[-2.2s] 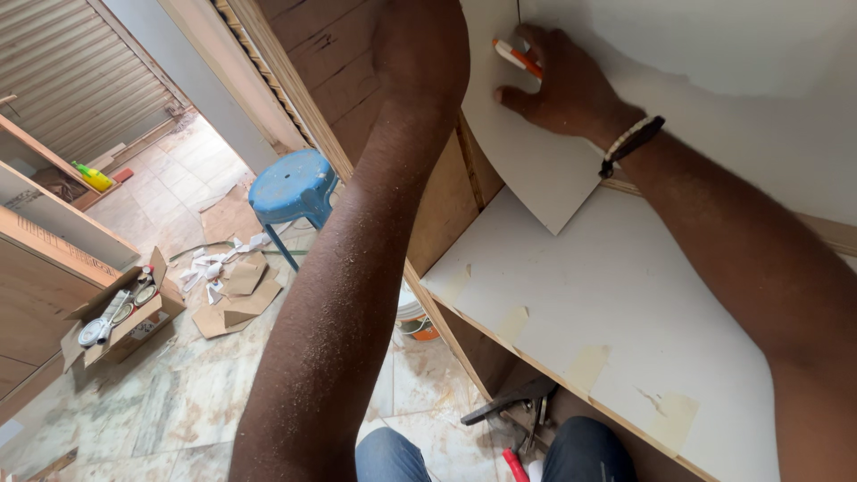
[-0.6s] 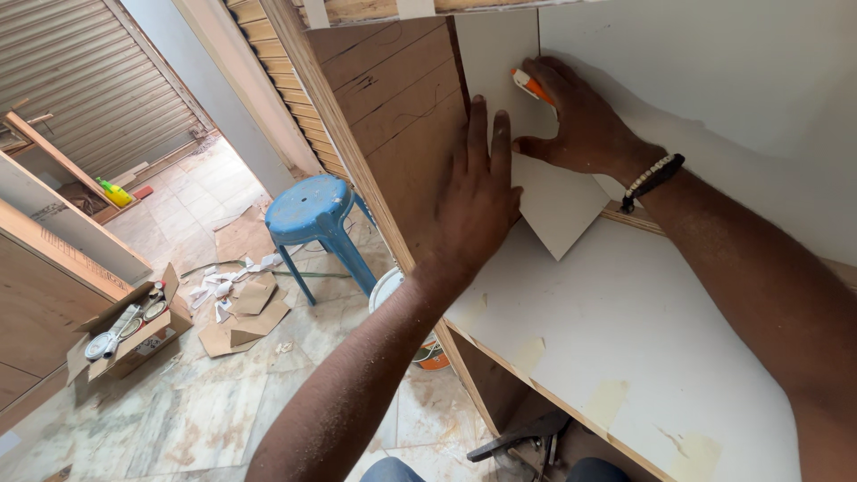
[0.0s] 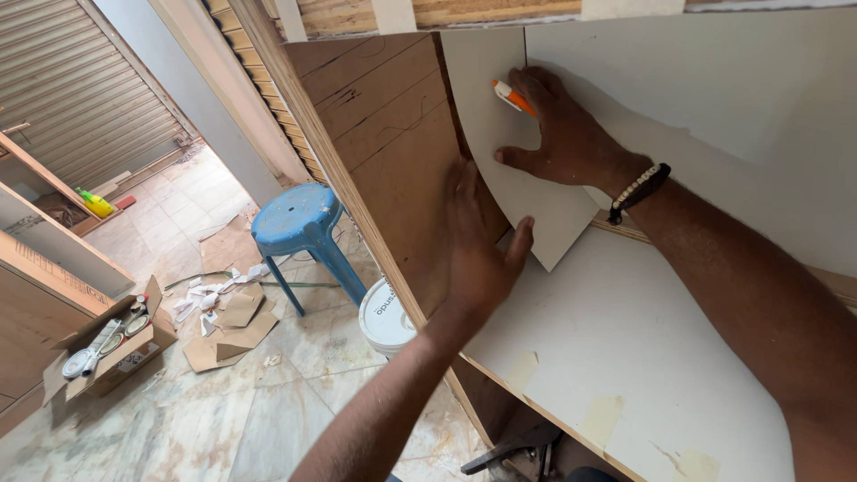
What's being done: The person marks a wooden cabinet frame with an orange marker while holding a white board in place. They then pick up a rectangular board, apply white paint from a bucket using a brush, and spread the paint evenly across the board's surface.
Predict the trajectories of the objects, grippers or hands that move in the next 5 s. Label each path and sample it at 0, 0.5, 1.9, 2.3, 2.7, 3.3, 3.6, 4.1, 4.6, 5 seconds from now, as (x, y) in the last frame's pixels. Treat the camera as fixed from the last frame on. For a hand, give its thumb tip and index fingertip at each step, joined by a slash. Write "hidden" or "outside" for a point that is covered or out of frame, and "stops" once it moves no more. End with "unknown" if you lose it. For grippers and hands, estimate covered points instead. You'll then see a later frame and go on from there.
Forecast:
orange and white marker pen: (517, 99) (516, 98) (504, 137) (502, 157) (513, 149) (525, 152) (527, 149) (526, 146) (492, 155) (493, 157)
left hand: (529, 223)/(473, 166) (533, 223)/(523, 231) (535, 226)/(519, 227) (536, 226)/(519, 225) (532, 225)/(513, 220) (528, 222)/(511, 218) (529, 224)/(511, 219) (535, 220)/(522, 220) (535, 219)/(515, 227) (543, 224)/(524, 225)
right hand: (501, 159)/(516, 71) (501, 157)/(516, 72) (481, 186)/(511, 72) (481, 187)/(513, 75) (486, 175)/(508, 75) (514, 182)/(524, 88) (514, 178)/(521, 88) (511, 173)/(522, 88) (474, 179)/(497, 73) (480, 177)/(497, 75)

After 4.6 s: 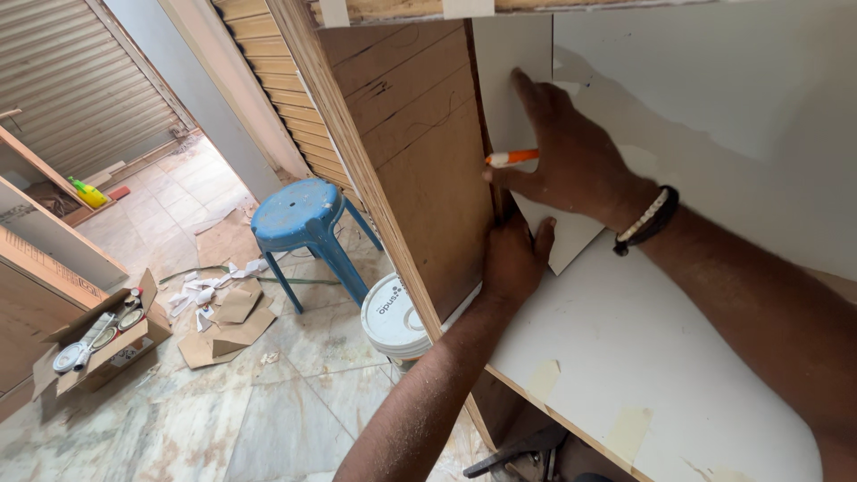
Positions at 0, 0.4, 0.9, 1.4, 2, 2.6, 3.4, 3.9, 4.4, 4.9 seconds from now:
orange and white marker pen: (516, 157) (517, 158) (655, 53) (665, 49) (644, 35) (645, 38) (646, 37) (646, 37) (659, 40) (661, 40)
right hand: (495, 181)/(525, 72) (502, 179)/(524, 73) (627, 24)/(615, 42) (610, 32)/(615, 21) (613, 32)/(620, 32) (615, 36)/(622, 41) (608, 28)/(616, 29) (609, 27)/(616, 26) (608, 19)/(628, 7) (615, 18)/(628, 7)

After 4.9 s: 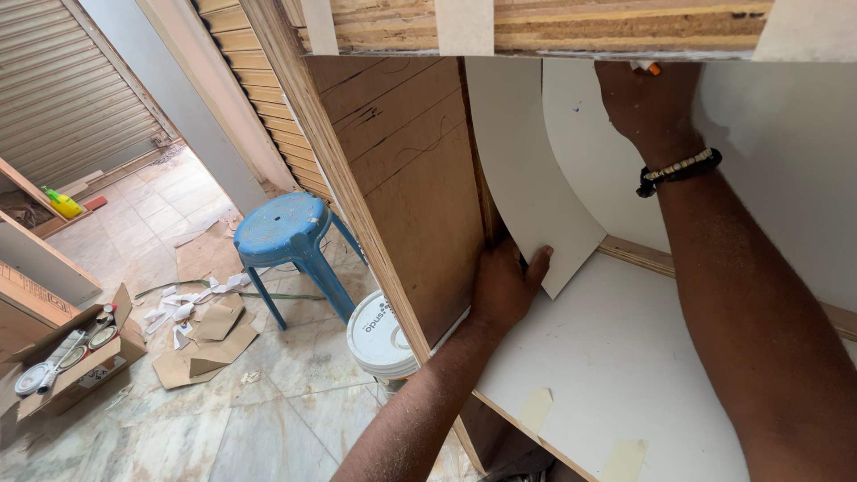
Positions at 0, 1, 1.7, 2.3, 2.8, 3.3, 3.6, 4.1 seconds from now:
orange and white marker pen: (649, 67) (645, 68) (595, 83) (547, 97) (553, 120) (552, 101) (550, 100) (556, 113)
left hand: (550, 251)/(531, 248) (551, 250)/(532, 249) (551, 248)/(529, 251) (548, 248)/(527, 248) (545, 273)/(529, 281) (519, 250)/(488, 223) (515, 256)/(486, 243) (512, 256)/(497, 246)
right hand: (604, 45)/(617, 34) (607, 48)/(611, 47) (619, 34)/(634, 18) (509, 107)/(520, 108) (512, 159)/(543, 144) (512, 131)/(545, 94) (511, 130)/(540, 89) (516, 147)/(543, 130)

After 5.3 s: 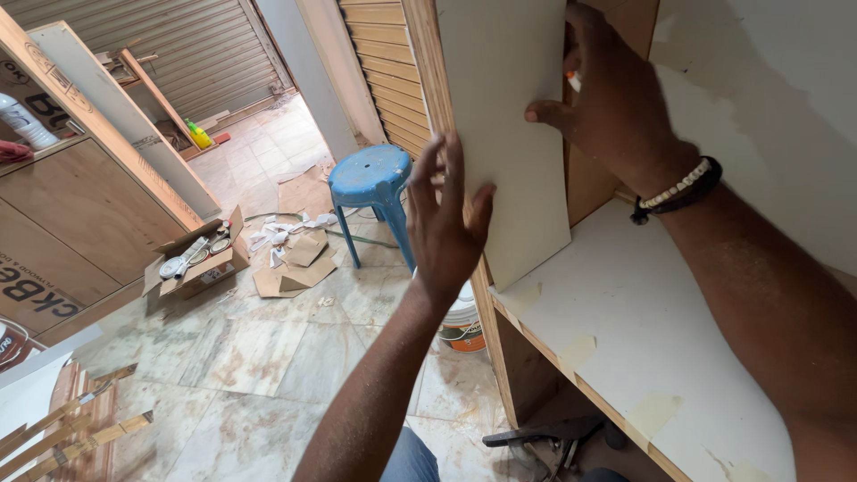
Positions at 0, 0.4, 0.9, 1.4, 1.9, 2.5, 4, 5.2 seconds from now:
orange and white marker pen: (573, 78) (586, 52) (590, 31) (575, 34) (589, 33) (572, 56) (565, 99) (570, 39)
left hand: (492, 183)/(452, 135) (485, 129)/(444, 78) (483, 103)/(435, 54) (481, 92)/(434, 45) (480, 95)/(436, 39) (484, 107)/(382, 59) (507, 271)/(488, 249) (512, 274)/(483, 251)
right hand: (528, 119)/(563, 17) (529, 83)/(558, 2) (538, 66)/outside (533, 57)/outside (538, 59)/outside (522, 101)/outside (531, 150)/(567, 43) (527, 133)/(545, 10)

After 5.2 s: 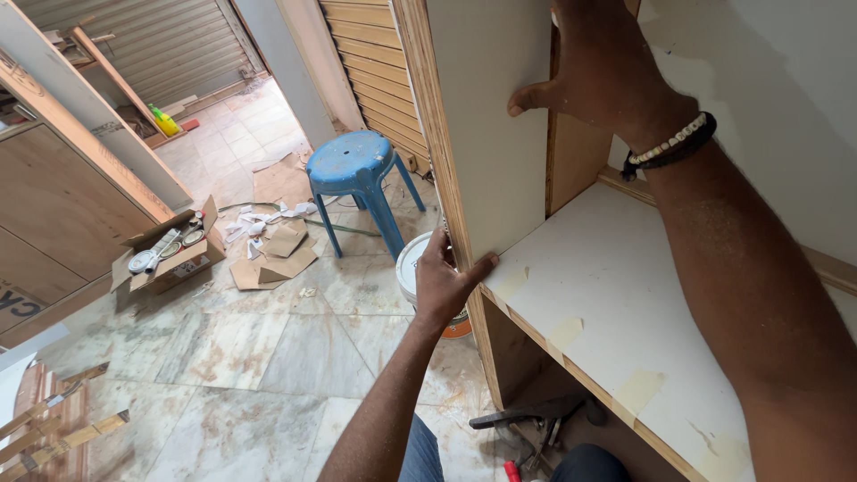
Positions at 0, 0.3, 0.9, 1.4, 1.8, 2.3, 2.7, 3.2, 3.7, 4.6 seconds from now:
white laminate board with grey back: (495, 100) (498, 105) (497, 97) (499, 96) (499, 101) (495, 108) (507, 114) (506, 130) (501, 117) (497, 100)
orange and white marker pen: (554, 17) (558, 22) hidden hidden hidden (568, 46) (581, 77) (565, 141) (557, 203) (545, 55)
left hand: (497, 259)/(468, 237) (482, 161)/(440, 133) outside/(436, 23) outside/(431, 16) (452, 19)/(437, 26) (482, 238)/(459, 210) (486, 252)/(462, 224) (485, 261)/(465, 240) (485, 261)/(464, 238) (483, 260)/(458, 243)
right hand: (511, 115)/outside (508, 114)/outside (508, 114)/outside (509, 112)/outside (508, 107)/outside (512, 106)/(538, 17) (528, 113)/(562, 90) (541, 167)/(567, 166) (531, 216)/(548, 220) (498, 131)/outside

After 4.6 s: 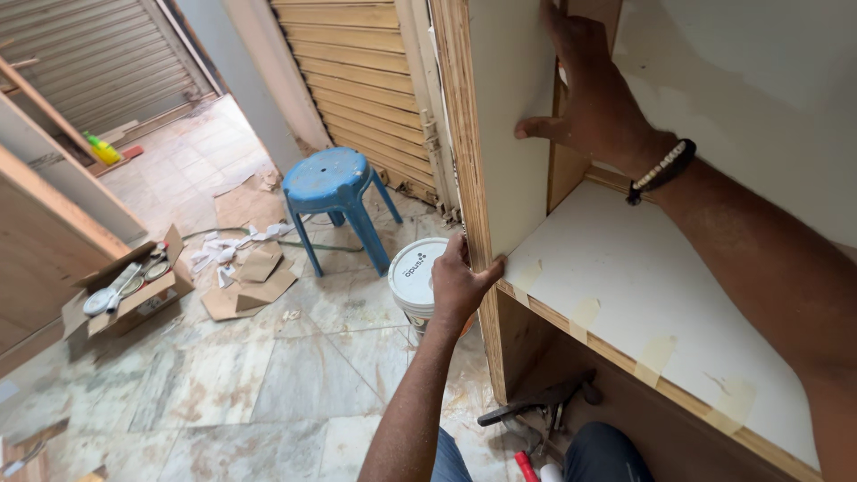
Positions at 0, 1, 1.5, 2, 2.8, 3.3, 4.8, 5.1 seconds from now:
white laminate board with grey back: (514, 114) (528, 147) (518, 139) (505, 129) outside outside outside outside
orange and white marker pen: (562, 74) (578, 123) (604, 196) (597, 197) outside (507, 464) (41, 259) hidden
left hand: (502, 259)/(476, 245) (502, 259)/(477, 243) (493, 151)/(402, 111) (551, 138)/(512, 122) outside/(282, 455) outside outside outside
right hand: (517, 141)/(547, 4) (532, 80)/(555, 47) (570, 150)/(600, 126) (542, 121)/(562, 138) outside (447, 395)/(449, 396) (39, 226)/(52, 255) outside

